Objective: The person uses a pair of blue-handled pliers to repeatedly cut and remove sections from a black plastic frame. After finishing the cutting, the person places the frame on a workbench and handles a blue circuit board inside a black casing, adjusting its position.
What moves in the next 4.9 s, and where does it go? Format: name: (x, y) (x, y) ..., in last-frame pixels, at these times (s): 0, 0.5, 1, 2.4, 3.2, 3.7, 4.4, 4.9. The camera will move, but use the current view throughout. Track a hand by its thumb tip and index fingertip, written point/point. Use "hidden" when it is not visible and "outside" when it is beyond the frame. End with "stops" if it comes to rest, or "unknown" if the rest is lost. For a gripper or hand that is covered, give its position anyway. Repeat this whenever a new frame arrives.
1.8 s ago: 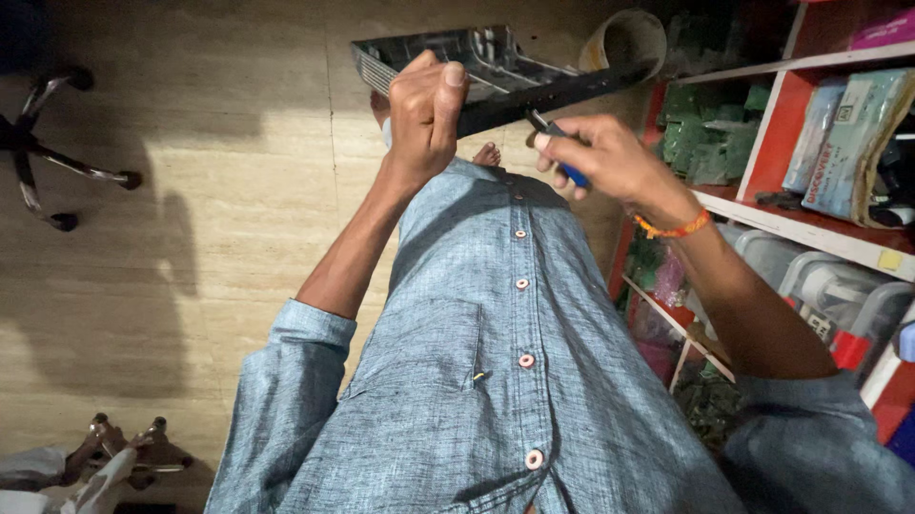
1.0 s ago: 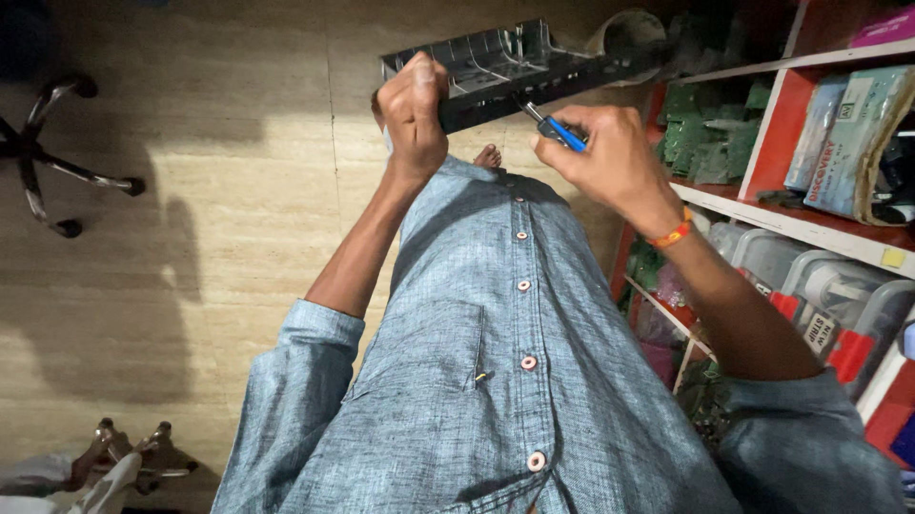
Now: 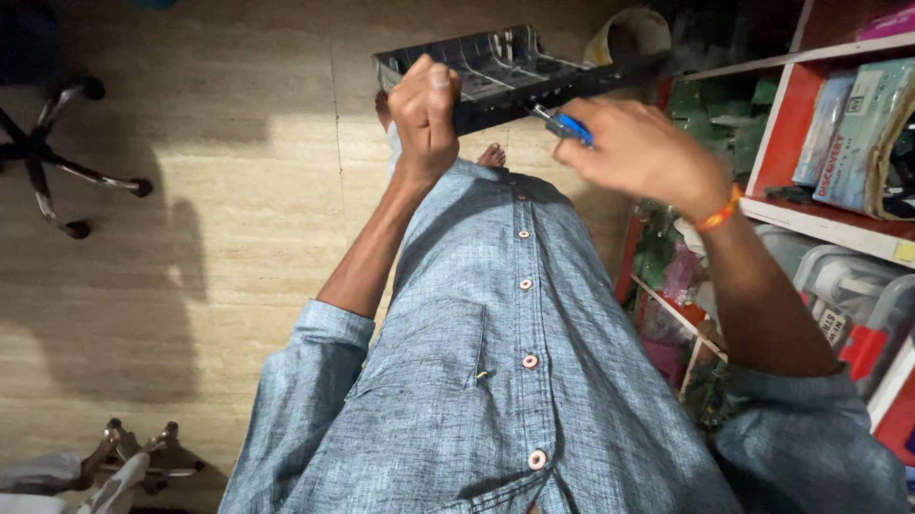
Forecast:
black plastic frame: (518, 79) (530, 76) (523, 76) (475, 53) (500, 72) (499, 68) (496, 62) (520, 98)
blue-handled pliers: (566, 127) (571, 126) (572, 122) (556, 80) (565, 104) (557, 100) (560, 105) (556, 138)
left hand: (437, 71)/(439, 106) (402, 54)/(417, 99) (423, 60)/(436, 92) (476, 70)/(475, 92) (431, 67)/(429, 104) (439, 68)/(432, 107) (450, 72)/(442, 112) (426, 75)/(424, 124)
right hand: (562, 148)/(570, 129) (558, 145)/(568, 99) (563, 145)/(576, 105) (527, 117)/(578, 33) (549, 125)/(559, 86) (550, 127)/(568, 77) (541, 118)/(563, 82) (537, 151)/(559, 128)

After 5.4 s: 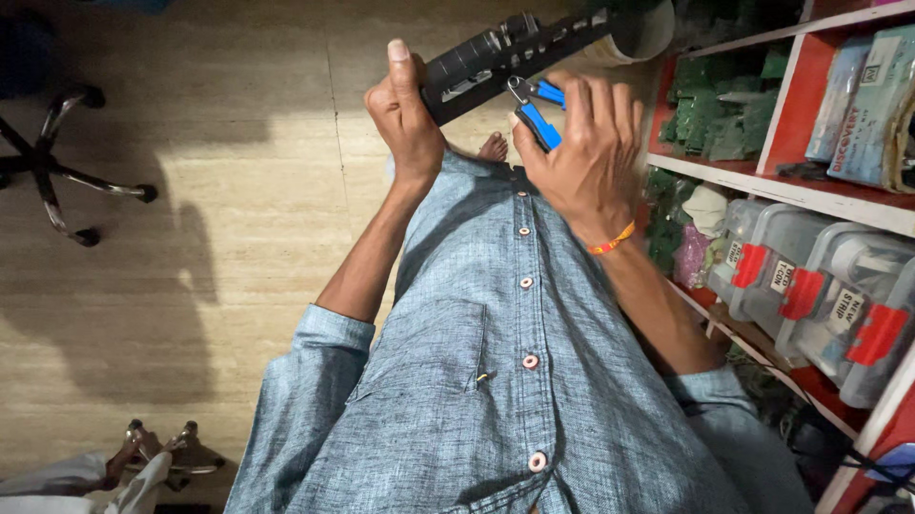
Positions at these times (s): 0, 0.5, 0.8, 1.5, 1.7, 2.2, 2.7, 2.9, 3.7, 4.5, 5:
black plastic frame: (518, 57) (521, 61) (540, 88) (537, 96) (535, 95) (544, 107) (556, 118) (527, 97) (509, 69) (470, 50) (483, 57)
blue-handled pliers: (538, 109) (579, 105) (557, 103) (562, 98) (557, 100) (556, 121) (580, 137) (578, 141) (724, 73) outside (820, 33)
left hand: (394, 54)/(413, 104) (371, 52)/(399, 101) (383, 45)/(402, 105) (388, 36)/(406, 98) (398, 36)/(408, 102) (402, 44)/(413, 113) (421, 71)/(428, 120) (425, 87)/(437, 128) (352, 64)/(386, 105) (317, 57)/(349, 113) (335, 58)/(369, 104)
right hand: (521, 121)/(555, 83) (570, 136)/(587, 79) (579, 125)/(561, 77) (563, 78)/(530, 67) (548, 91)/(524, 68) (566, 137)/(564, 95) (567, 164)/(577, 126) (566, 171)/(559, 159) (717, 87)/(706, 77) (805, 17)/outside outside

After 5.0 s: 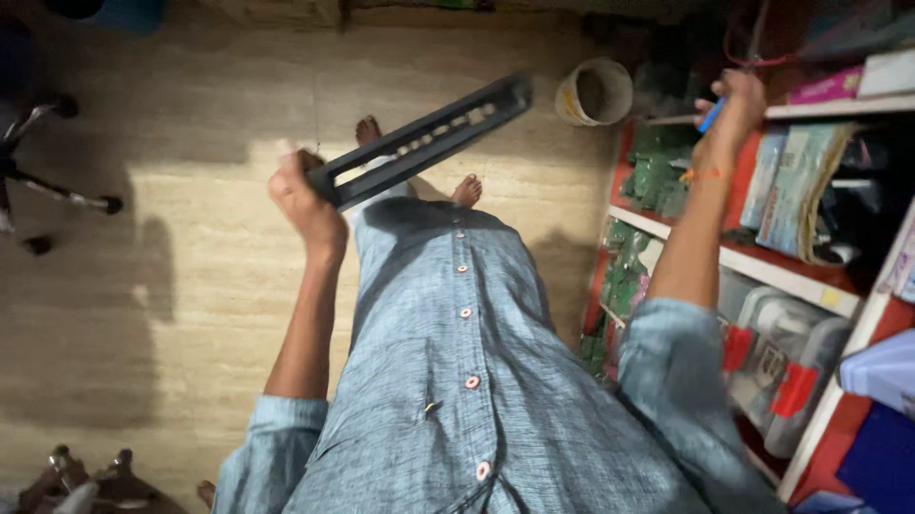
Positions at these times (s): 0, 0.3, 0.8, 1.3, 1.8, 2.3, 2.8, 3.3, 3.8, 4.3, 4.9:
black plastic frame: (420, 141) (451, 164) (468, 197) (470, 203) (473, 191) (470, 173) (473, 184) (481, 182) (475, 187) (479, 180) (468, 166)
blue-handled pliers: (715, 111) (665, 161) (485, 200) (495, 210) (500, 206) (502, 199) (506, 192) (503, 195) (512, 192) (513, 195) (506, 198)
left hand: (280, 146)/(316, 182) (315, 146)/(339, 190) (326, 147)/(347, 199) (348, 136)/(362, 187) (340, 145)/(366, 193) (328, 143)/(358, 183) (329, 147)/(355, 200) (331, 140)/(352, 194) (335, 145)/(356, 203) (339, 155)/(366, 206) (343, 168)/(364, 213)
right hand: (732, 70)/(735, 67) (661, 180)/(678, 116) (508, 201)/(474, 190) (502, 205)/(467, 198) (507, 216)/(498, 176) (501, 211)/(497, 172) (522, 208)/(496, 173) (518, 200)/(484, 180) (522, 173)/(472, 169) (513, 210)/(492, 157) (486, 212)/(506, 181)

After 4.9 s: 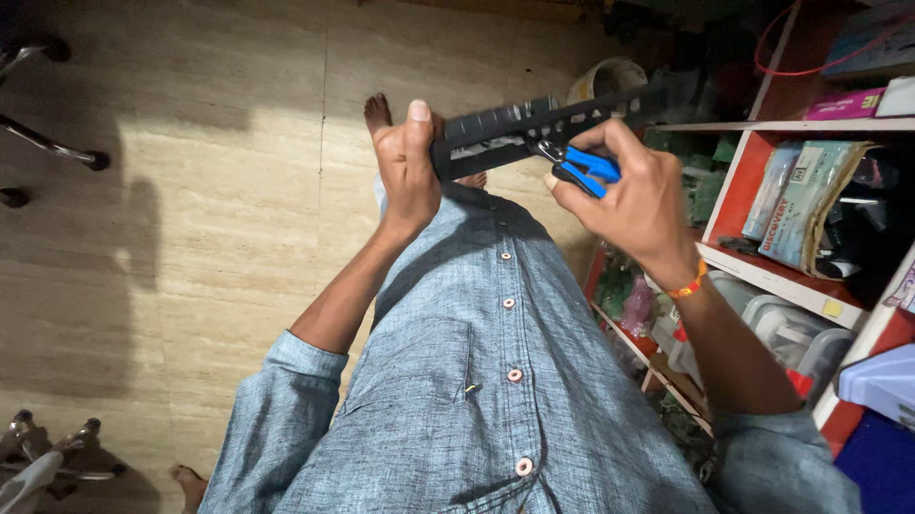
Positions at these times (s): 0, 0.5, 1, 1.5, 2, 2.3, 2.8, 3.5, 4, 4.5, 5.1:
black plastic frame: (548, 126) (539, 103) (491, 102) (476, 98) (527, 125) (530, 134) (538, 143) (544, 133) (539, 121) (548, 113) (547, 115)
blue-handled pliers: (578, 166) (612, 137) (776, 103) (837, 84) (624, 156) (572, 141) (574, 146) (579, 148) (591, 148) (576, 142) (574, 131)
left hand: (421, 105)/(425, 160) (370, 89)/(389, 137) (339, 84)/(367, 128) (326, 82)/(354, 130) (382, 78)/(395, 134) (386, 73)/(393, 131) (403, 72)/(405, 133) (404, 77)/(406, 135) (410, 93)/(414, 146) (395, 84)/(407, 135) (399, 84)/(411, 139)
right hand: (555, 177)/(580, 148) (602, 157)/(616, 136) (758, 123)/(820, 83) (820, 79)/(855, 65) (613, 173)/(640, 122) (597, 138)/(570, 114) (584, 142)/(555, 126) (575, 163)/(588, 124) (572, 159)/(585, 125) (572, 160)/(593, 117) (569, 152)/(588, 107)

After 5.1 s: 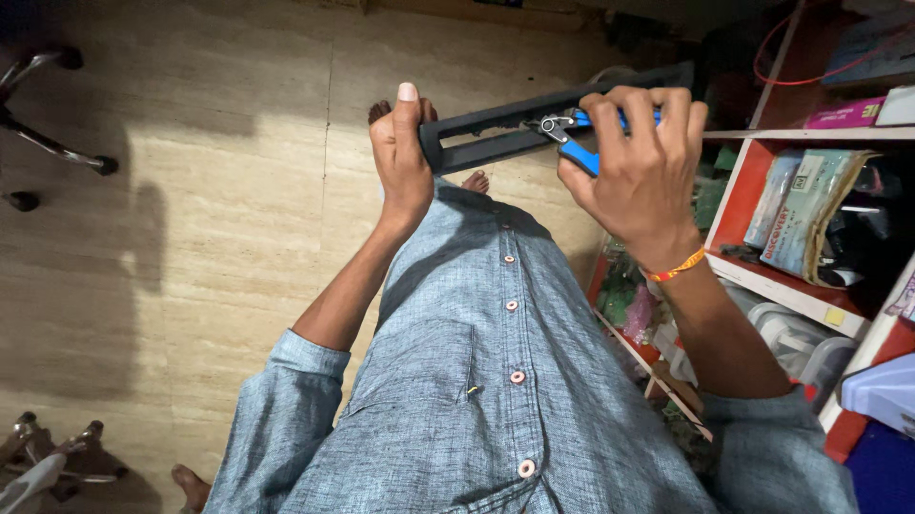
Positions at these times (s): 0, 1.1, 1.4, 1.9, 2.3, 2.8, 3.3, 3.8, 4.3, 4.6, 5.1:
black plastic frame: (552, 121) (542, 120) (559, 121) (561, 134) (559, 158) (571, 157) (578, 144) (572, 111) (533, 90) (518, 104) (524, 109)
blue-handled pliers: (579, 137) (758, 120) (648, 146) (637, 139) (617, 162) (616, 172) (620, 178) (618, 150) (773, 98) (808, 95) (830, 82)
left hand: (402, 92)/(414, 146) (398, 72)/(405, 127) (412, 67)/(420, 125) (417, 69)/(420, 129) (430, 65)/(431, 128) (429, 71)/(435, 136) (416, 85)/(421, 136) (393, 106)/(408, 145) (370, 76)/(390, 123) (371, 80)/(389, 133) (378, 85)/(387, 139)
right hand: (574, 158)/(593, 114) (732, 145)/(768, 115) (644, 166)/(676, 114) (625, 137)/(613, 130) (615, 155)/(585, 154) (618, 192)/(630, 136) (614, 184)/(644, 153) (597, 168)/(602, 157) (749, 113)/(794, 89) (782, 105)/(832, 75) (812, 105)/(861, 45)

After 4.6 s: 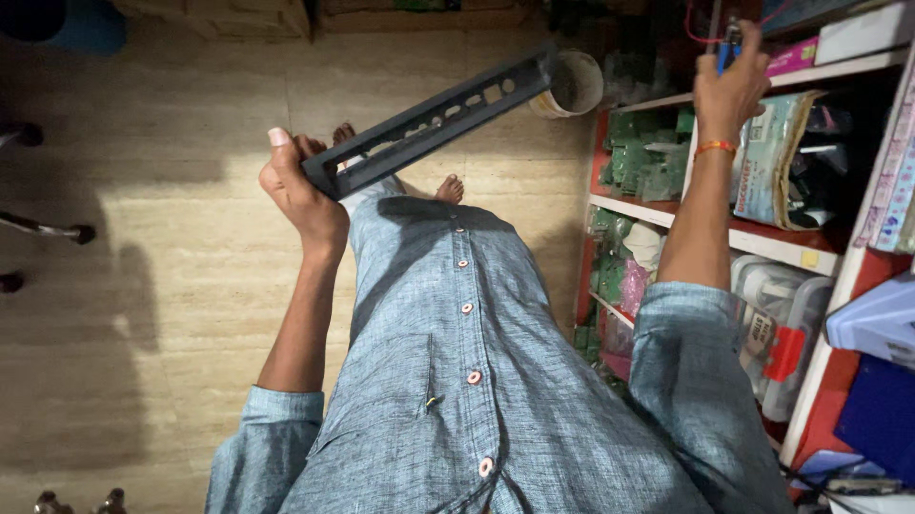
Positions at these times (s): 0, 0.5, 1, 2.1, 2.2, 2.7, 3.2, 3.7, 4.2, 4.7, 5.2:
black plastic frame: (429, 124) (435, 129) (431, 128) (441, 154) (442, 158) (459, 176) (456, 196) (456, 203) (451, 212) (454, 212) (465, 187)
blue-handled pliers: (729, 49) (747, 32) (743, 31) (689, 67) (660, 105) (558, 202) (487, 193) (486, 194) (490, 199) (493, 206) (508, 209)
left hand: (273, 134)/(307, 179) (280, 138)/(307, 185) (278, 140)/(306, 187) (300, 161)/(329, 201) (303, 166)/(337, 201) (301, 163)/(329, 206) (314, 160)/(335, 205) (322, 156)/(341, 205) (325, 157)/(349, 203) (329, 159)/(354, 203) (318, 152)/(346, 192)
right hand: (707, 62)/(747, 25) (736, 56)/outside (724, 56)/(758, 9) (725, 46)/(689, 23) (698, 95)/(657, 64) (553, 227)/(567, 174) (504, 198)/(459, 194) (493, 196)/(459, 174) (509, 219)/(479, 171) (499, 221)/(498, 182) (500, 208)/(501, 196)

